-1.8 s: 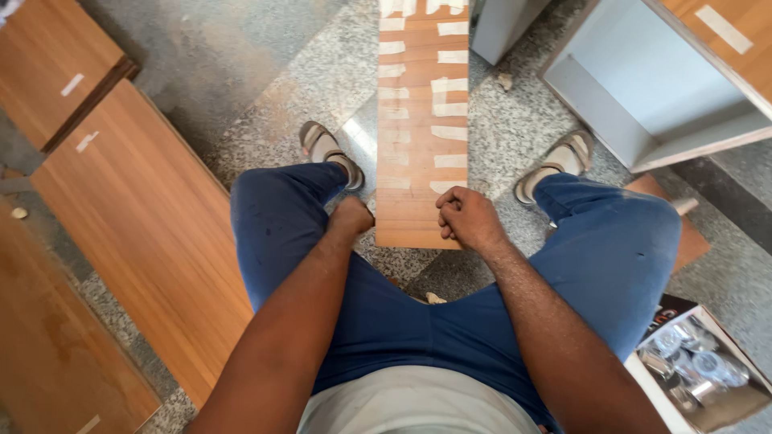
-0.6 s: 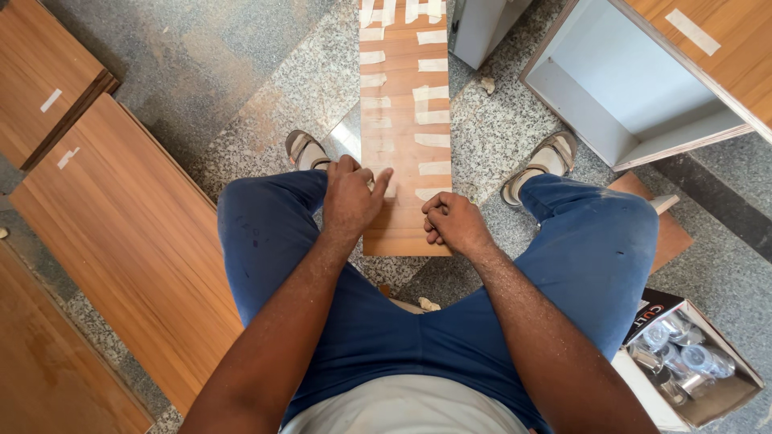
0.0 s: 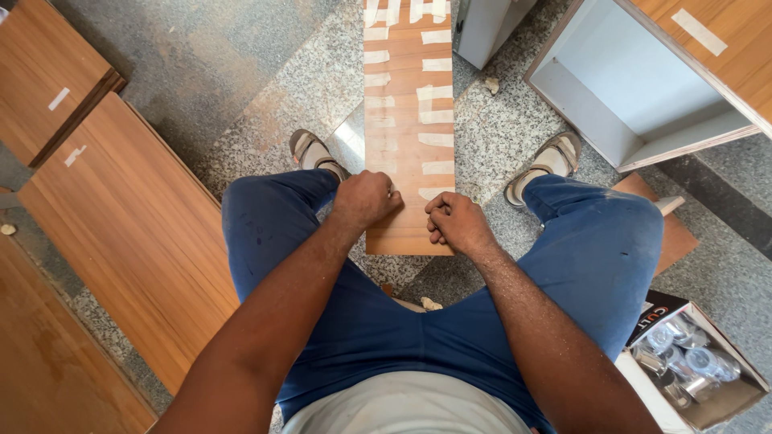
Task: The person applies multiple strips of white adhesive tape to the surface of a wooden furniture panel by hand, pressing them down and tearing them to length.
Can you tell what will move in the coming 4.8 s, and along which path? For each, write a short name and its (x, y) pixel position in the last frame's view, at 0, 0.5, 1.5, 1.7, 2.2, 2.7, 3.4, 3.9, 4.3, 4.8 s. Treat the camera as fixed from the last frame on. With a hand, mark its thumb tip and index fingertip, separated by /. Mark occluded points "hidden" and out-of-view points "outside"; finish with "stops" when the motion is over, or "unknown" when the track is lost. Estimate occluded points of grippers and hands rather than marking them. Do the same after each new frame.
crumpled wad of masking tape: (390, 193) (371, 189) (336, 180) (336, 190) (352, 178) (371, 164) (385, 165) (384, 167) (368, 169) (345, 181)
strip of masking tape: (382, 167) (382, 167) (382, 167) (382, 167) (382, 167) hidden hidden hidden (374, 167) (359, 184)
left hand: (396, 197)/(384, 198) (397, 193)/(387, 189) (351, 182)/(349, 190) (348, 190)/(346, 201) (345, 191)/(344, 191) (383, 159)/(374, 159) (393, 166)/(381, 170) (381, 166)/(376, 168) (385, 174)/(366, 168) (362, 178)/(352, 185)

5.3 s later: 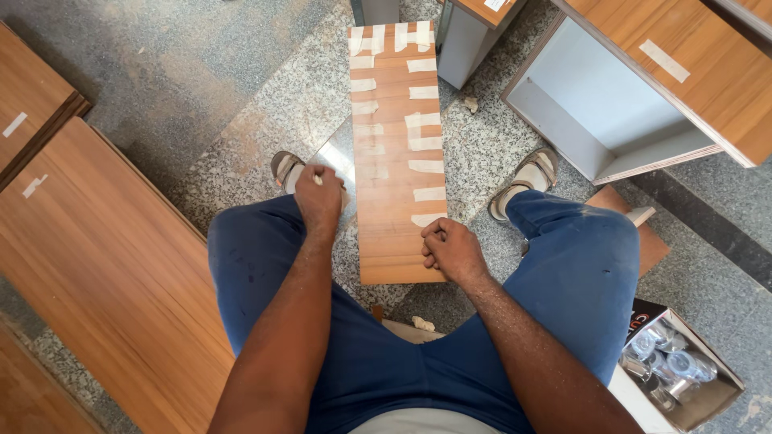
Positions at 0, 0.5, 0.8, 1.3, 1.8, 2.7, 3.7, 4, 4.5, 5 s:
crumpled wad of masking tape: (318, 180) hidden hidden hidden (348, 171) (324, 172) (376, 197) (395, 206) (387, 209) (389, 209)
strip of masking tape: (427, 219) (427, 219) (427, 219) (427, 219) (427, 219) (427, 219) (439, 222) (433, 219) (451, 218) (460, 212)
left hand: (331, 174)/(333, 174) (387, 181)/(371, 183) (383, 172)/(373, 174) (374, 171)/(366, 168) (361, 164)/(353, 167) (340, 171)/(341, 170) (431, 223)/(431, 207) (409, 205)/(405, 205) (400, 205)/(393, 208) (401, 208)/(395, 203)
right hand: (429, 234)/(426, 237) (430, 235)/(426, 238) (429, 235)/(426, 237) (428, 234)/(425, 238) (430, 234)/(428, 238) (436, 235)/(431, 238) (443, 237)/(454, 236) (465, 221)/(466, 217) (435, 215)/(443, 215) (455, 222)/(451, 225)

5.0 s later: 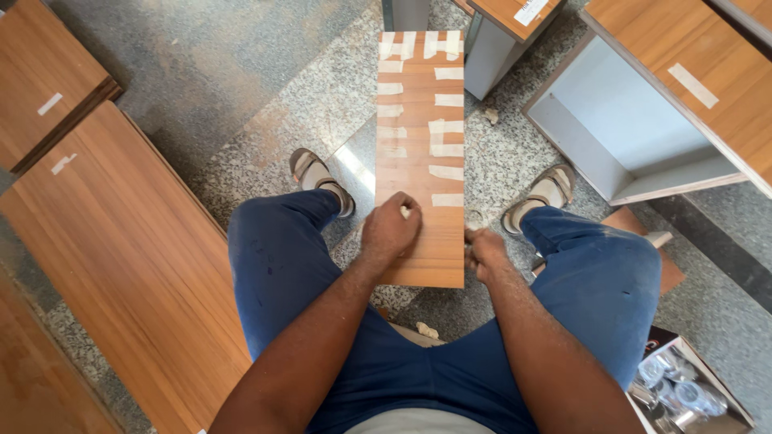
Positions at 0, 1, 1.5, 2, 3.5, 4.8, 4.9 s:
crumpled wad of masking tape: (405, 212) hidden hidden (424, 188) (420, 202) (411, 213) (410, 213)
crumpled wad of masking tape: hidden (506, 211) (483, 210) (468, 200) (473, 231) (454, 169) (453, 163)
left hand: (417, 212)/(412, 207) (432, 206)/(428, 205) (440, 204)/(427, 203) (442, 168)/(438, 171) (430, 202)/(417, 170) (416, 186)/(415, 185) (415, 186)/(414, 186)
right hand: (468, 229)/(464, 232) (495, 206)/(487, 200) (468, 206)/(476, 201) (435, 217)/(470, 203) (457, 231)/(458, 232) (437, 175)/(444, 170) (442, 168)/(449, 165)

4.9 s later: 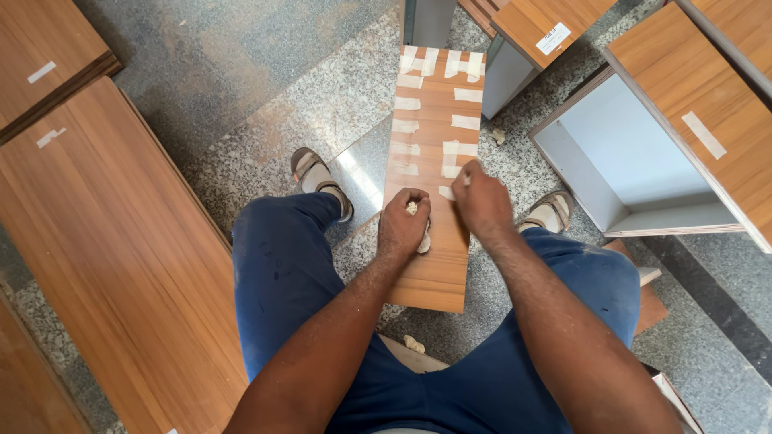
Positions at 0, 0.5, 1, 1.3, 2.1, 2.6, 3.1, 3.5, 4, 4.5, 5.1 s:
crumpled wad of masking tape: (466, 181) (477, 205) (488, 227) (478, 202) (491, 225) (482, 233) (491, 224) (458, 171) (469, 175) (451, 173) (513, 171)
strip of masking tape: (446, 193) (446, 193) (446, 193) (471, 193) (498, 202) (493, 214) hidden hidden hidden hidden hidden
strip of masking tape: (463, 173) (463, 173) (463, 173) (463, 173) (463, 173) (463, 173) (463, 173) (463, 173) (463, 173) (473, 173) (485, 173)
right hand: (455, 185)/(461, 182) (443, 199)/(451, 195) (496, 194)/(493, 194) (463, 199)/(480, 196) (497, 199)/(498, 202) (484, 212)/(481, 213) (507, 211)/(501, 207) (452, 176)/(457, 167) (458, 184)/(461, 173) (454, 184)/(457, 169) (491, 171)/(499, 168)

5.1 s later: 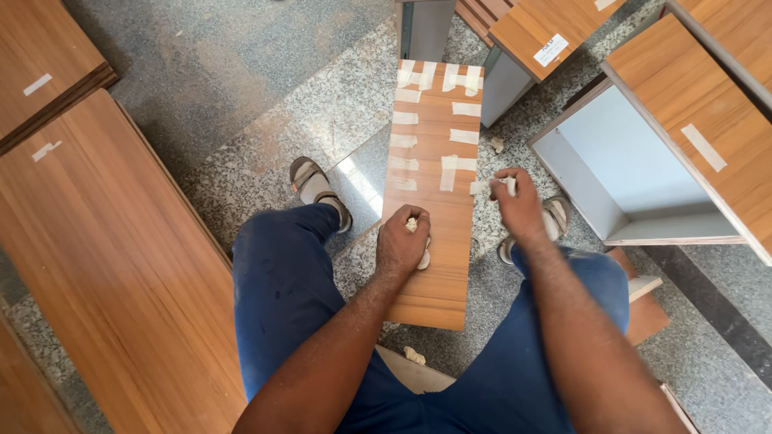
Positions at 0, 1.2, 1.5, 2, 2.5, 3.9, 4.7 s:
crumpled wad of masking tape: (509, 184) (530, 182) (454, 170) (446, 182) (453, 171) (486, 170) (483, 203)
strip of masking tape: (463, 164) (463, 164) hidden hidden hidden (504, 165) (500, 192)
right hand: (487, 185)/(494, 181) (509, 181)/(505, 179) (456, 184)/(456, 161) (458, 187)/(464, 167) (456, 179)/(453, 163) (489, 162)/(489, 169) (491, 191)/(485, 189)

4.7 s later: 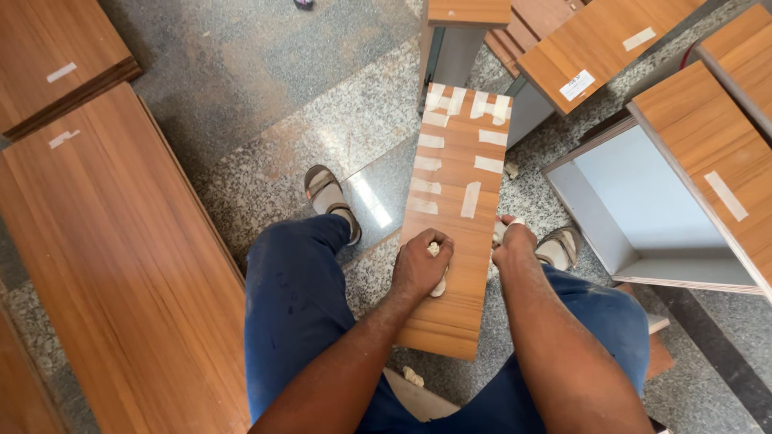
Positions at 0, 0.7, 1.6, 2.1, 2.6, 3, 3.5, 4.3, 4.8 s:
crumpled wad of masking tape: (499, 231) hidden (514, 166) (519, 180) (524, 192) hidden hidden hidden (516, 154)
strip of masking tape: (489, 164) (489, 164) (501, 164) (514, 174) (527, 182) hidden hidden hidden hidden
strip of masking tape: (492, 137) (492, 137) (492, 137) (492, 137) (492, 137) (492, 137) (495, 136) (501, 134) (514, 146)
left hand: (452, 242)/(445, 246) (462, 248)/(446, 250) (461, 239)/(447, 242) (454, 225)/(447, 235) stops
right hand: (508, 220)/(502, 217) (495, 163)/(498, 168) (505, 161)/(510, 163) (501, 206)/(497, 205) (544, 185)/(537, 182) (498, 139)/(514, 148) (493, 153)/(490, 144) (509, 139)/(510, 143) (513, 143)/(513, 148)

